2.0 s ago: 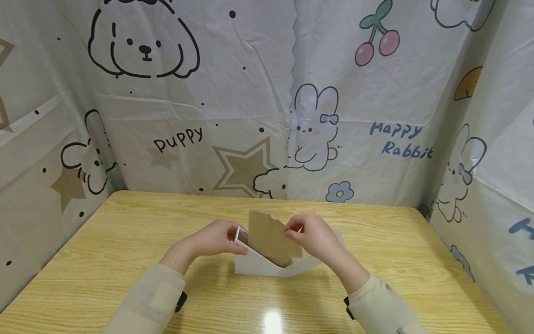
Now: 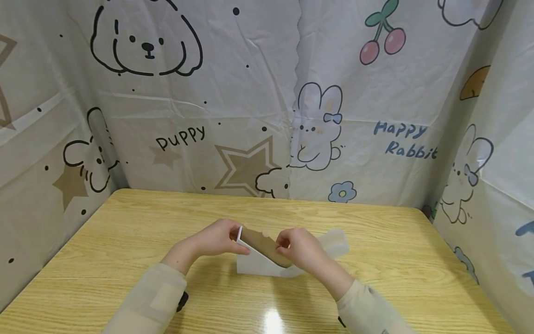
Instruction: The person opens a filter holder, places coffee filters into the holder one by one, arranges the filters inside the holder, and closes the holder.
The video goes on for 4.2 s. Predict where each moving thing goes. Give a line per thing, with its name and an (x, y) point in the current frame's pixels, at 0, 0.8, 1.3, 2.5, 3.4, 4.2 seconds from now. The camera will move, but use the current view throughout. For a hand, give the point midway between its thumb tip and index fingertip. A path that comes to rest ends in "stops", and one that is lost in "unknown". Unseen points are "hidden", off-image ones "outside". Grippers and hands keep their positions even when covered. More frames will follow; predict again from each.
right hand: (271, 248) (279, 243) (317, 243) (297, 230) (280, 234) (272, 243)

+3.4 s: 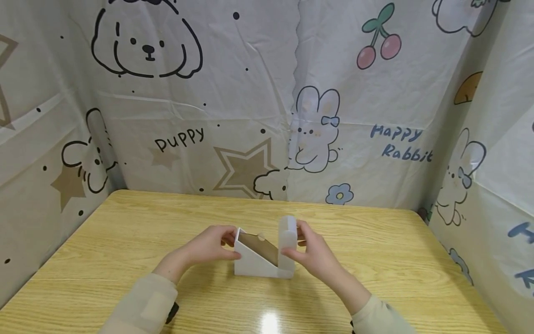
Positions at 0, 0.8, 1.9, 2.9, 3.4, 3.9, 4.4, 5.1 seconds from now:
white filter holder with translucent hinged lid: (263, 259) (262, 258) (261, 255) (261, 254) (259, 254) (260, 254) (266, 247) hidden
left hand: (237, 247) (237, 247) (237, 249) (237, 248) (237, 248) (238, 247) (248, 239) unknown
right hand: (279, 235) (270, 244) (265, 248) (264, 249) (263, 250) (263, 250) (270, 243) unknown

